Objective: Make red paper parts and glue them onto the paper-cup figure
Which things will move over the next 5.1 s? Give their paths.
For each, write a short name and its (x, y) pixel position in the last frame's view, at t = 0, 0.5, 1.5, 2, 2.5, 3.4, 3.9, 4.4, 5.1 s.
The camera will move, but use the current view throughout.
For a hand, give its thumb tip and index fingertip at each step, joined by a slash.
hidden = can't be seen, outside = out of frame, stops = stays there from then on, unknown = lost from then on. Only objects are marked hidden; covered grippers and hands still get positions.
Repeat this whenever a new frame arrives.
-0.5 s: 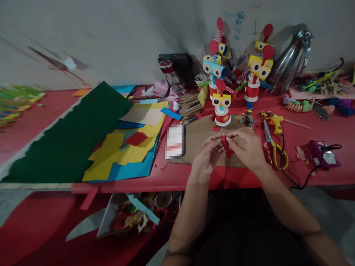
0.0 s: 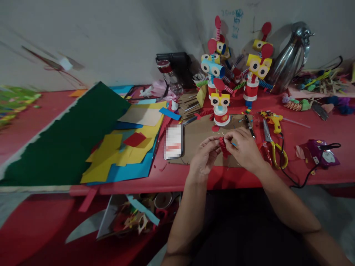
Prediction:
long red accordion paper strip: (223, 146) (222, 151) (224, 137) (241, 121) (242, 109) (234, 113) (233, 114) (235, 112) (231, 113)
left hand: (221, 141)/(217, 139) (221, 145)/(218, 143) (225, 139)/(218, 134) (213, 132)/(213, 134) (218, 121)/(208, 106) (218, 118)/(214, 111) stops
right hand: (225, 140)/(224, 144) (228, 142)/(229, 142) (226, 141)/(223, 133) (240, 122)/(237, 119) (238, 109)/(237, 106) (231, 115)/(227, 110) (231, 116)/(222, 111) (231, 115)/(227, 110) (233, 118)/(224, 110)

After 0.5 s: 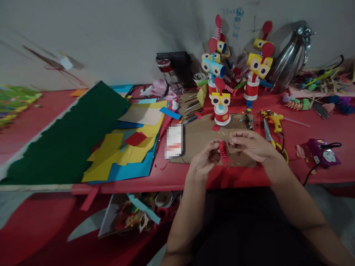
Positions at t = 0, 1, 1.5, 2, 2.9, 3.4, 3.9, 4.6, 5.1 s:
long red accordion paper strip: (223, 151) (224, 136) (242, 121) (242, 108) (235, 112) (233, 114) (235, 111) (231, 113) (237, 112)
left hand: (221, 144)/(218, 143) (225, 138)/(219, 134) (214, 131)/(213, 133) (218, 120)/(208, 105) (218, 117)/(215, 111) (219, 117)/(215, 112) (218, 117)/(213, 110) (218, 118)/(214, 112) (220, 117)/(214, 109)
right hand: (228, 142)/(230, 141) (226, 140)/(224, 132) (240, 121)/(238, 119) (238, 108)/(238, 106) (232, 114)/(227, 109) (232, 116)/(223, 110) (232, 114)/(228, 109) (234, 118)/(224, 110) (235, 115)/(234, 103)

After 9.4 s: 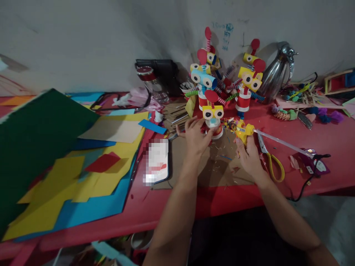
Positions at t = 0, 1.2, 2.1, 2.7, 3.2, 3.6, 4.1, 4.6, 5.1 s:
yellow hot glue gun: (243, 132) (240, 133) (277, 127) (274, 133) stops
right hand: (236, 139)/(236, 135) (234, 142)/(235, 135) (273, 124)/(273, 130) (225, 124)/(219, 120) (223, 124)/(217, 121) (224, 124)/(221, 116) (223, 125)/(218, 122) (223, 125)/(217, 122) (231, 129)/(225, 117)

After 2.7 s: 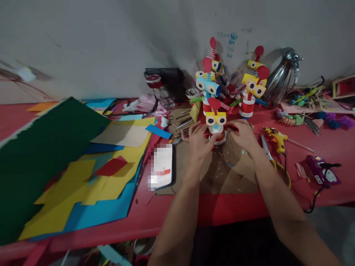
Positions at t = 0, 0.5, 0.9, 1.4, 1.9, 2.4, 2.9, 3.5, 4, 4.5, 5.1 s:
left hand: (217, 133)/(212, 128) (218, 133)/(212, 128) (218, 133)/(212, 128) (218, 133)/(213, 128) (218, 134)/(213, 128) (217, 134)/(211, 128) (219, 135)/(210, 125) (142, 131)/(161, 115) (148, 135)/(130, 132) (205, 155)/(209, 147) (206, 143)/(208, 136)
right hand: (229, 129)/(222, 125) (227, 129)/(220, 127) (228, 130)/(225, 121) (227, 131)/(222, 127) (227, 131)/(221, 127) (234, 134)/(228, 123) (232, 135)/(226, 125) (252, 115)/(243, 117) (288, 114)/(272, 122) (252, 183)/(247, 176) (247, 192)/(238, 186)

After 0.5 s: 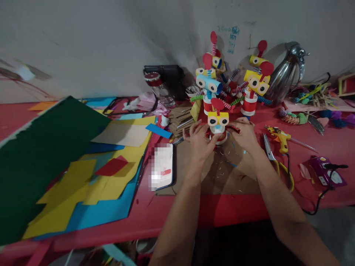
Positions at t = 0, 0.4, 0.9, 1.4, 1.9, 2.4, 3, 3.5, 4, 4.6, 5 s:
left hand: (219, 132)/(213, 128) (219, 133)/(213, 127) (219, 133)/(214, 127) (219, 133)/(214, 128) (218, 133)/(212, 127) (220, 135)/(211, 125) (141, 132)/(160, 114) (147, 136)/(129, 132) (206, 154)/(210, 147) (207, 142)/(209, 135) (206, 147)/(210, 143)
right hand: (228, 129)/(222, 126) (229, 129)/(226, 121) (229, 130)/(223, 127) (228, 130)/(222, 127) (236, 134)/(230, 122) (233, 135)/(227, 124) (255, 114)/(245, 116) (293, 113)/(276, 121) (254, 185)/(249, 177) (249, 194)/(240, 187) (248, 195)/(239, 191)

